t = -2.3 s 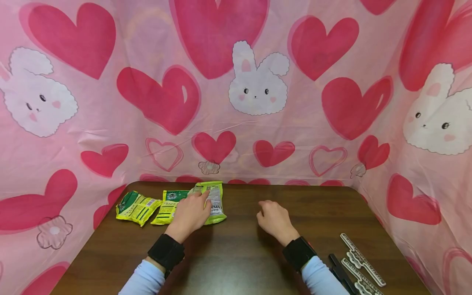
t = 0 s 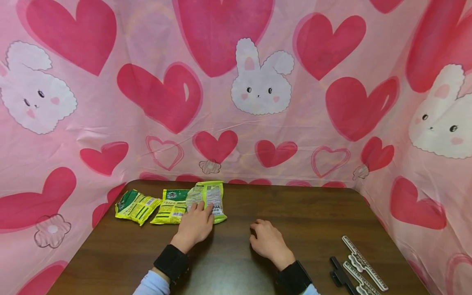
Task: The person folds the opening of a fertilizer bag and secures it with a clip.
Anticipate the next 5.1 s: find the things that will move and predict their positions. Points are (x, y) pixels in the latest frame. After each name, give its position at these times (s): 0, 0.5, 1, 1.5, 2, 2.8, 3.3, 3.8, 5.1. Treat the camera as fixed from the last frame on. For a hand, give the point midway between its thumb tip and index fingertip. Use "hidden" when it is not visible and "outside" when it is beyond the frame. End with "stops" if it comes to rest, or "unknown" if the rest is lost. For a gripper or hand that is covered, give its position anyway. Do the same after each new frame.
light green fertilizer bag: (207, 203) (208, 204) (208, 204) (209, 206) (210, 207) (212, 208) (215, 210) (216, 211) (224, 218)
left hand: (210, 214) (211, 215) (210, 216) (211, 218) (213, 218) (217, 221) (219, 224) (219, 225) (226, 236)

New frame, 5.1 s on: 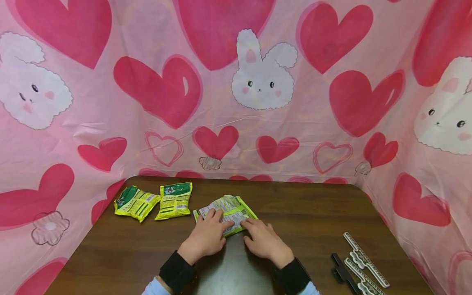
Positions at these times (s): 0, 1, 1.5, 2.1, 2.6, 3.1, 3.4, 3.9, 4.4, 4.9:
light green fertilizer bag: (225, 216) (227, 221) (229, 226) (229, 227) (227, 228) (226, 225) (226, 225) (228, 224) (230, 224) (234, 228)
left hand: (226, 233) (225, 240) (220, 247) (224, 250) (239, 248) (238, 257) (236, 253) (234, 245) (230, 240) (225, 235)
right hand: (239, 233) (245, 232) (251, 236) (251, 239) (248, 244) (243, 248) (242, 246) (240, 241) (242, 232) (241, 234)

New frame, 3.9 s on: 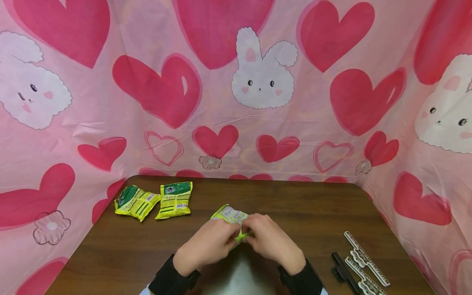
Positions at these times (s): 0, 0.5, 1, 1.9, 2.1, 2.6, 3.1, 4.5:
light green fertilizer bag: (229, 223) (230, 223) (235, 228) (237, 244) stops
left hand: (234, 244) (230, 240) (225, 235) (220, 227) (225, 229) (226, 227) (231, 228) (227, 238)

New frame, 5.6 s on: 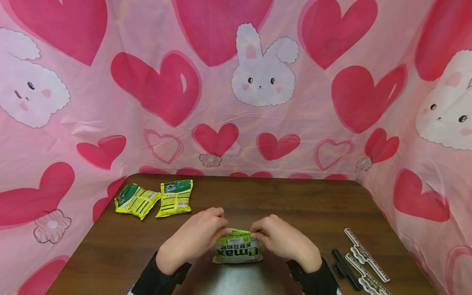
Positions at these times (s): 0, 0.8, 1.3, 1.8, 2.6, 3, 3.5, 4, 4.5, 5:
right hand: (246, 243) (232, 237) (230, 237) (232, 240) (239, 243) (247, 243) (248, 244) (253, 245) (238, 243) (238, 245)

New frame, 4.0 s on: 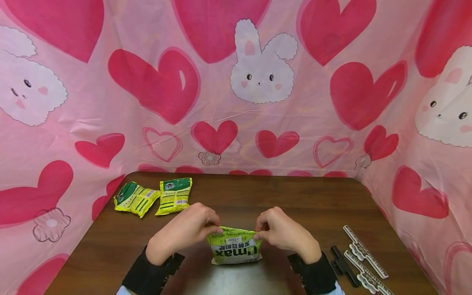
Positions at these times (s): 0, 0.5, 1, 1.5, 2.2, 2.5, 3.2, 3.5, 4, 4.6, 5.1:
light green fertilizer bag: (236, 246) (235, 246) (236, 247) (236, 247) (237, 243) (237, 239) (239, 226) (240, 222) stops
left hand: (217, 237) (218, 237) (225, 239) (227, 240) (227, 234) (228, 234) (234, 239) (235, 237) (233, 237) stops
right hand: (252, 242) (237, 241) (237, 243) (234, 241) (228, 270) (228, 264) (226, 252) (231, 249) (239, 252) (245, 254) (251, 252)

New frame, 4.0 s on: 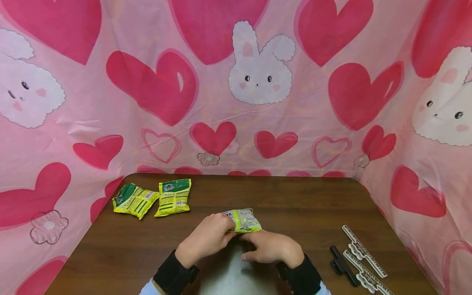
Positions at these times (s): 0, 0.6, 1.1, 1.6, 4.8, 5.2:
black bag clip: (343, 266) (343, 266) (343, 266) (343, 266) (334, 264) (325, 255)
right hand: (238, 253) (244, 255) (251, 253) (260, 247) (329, 262) (312, 254)

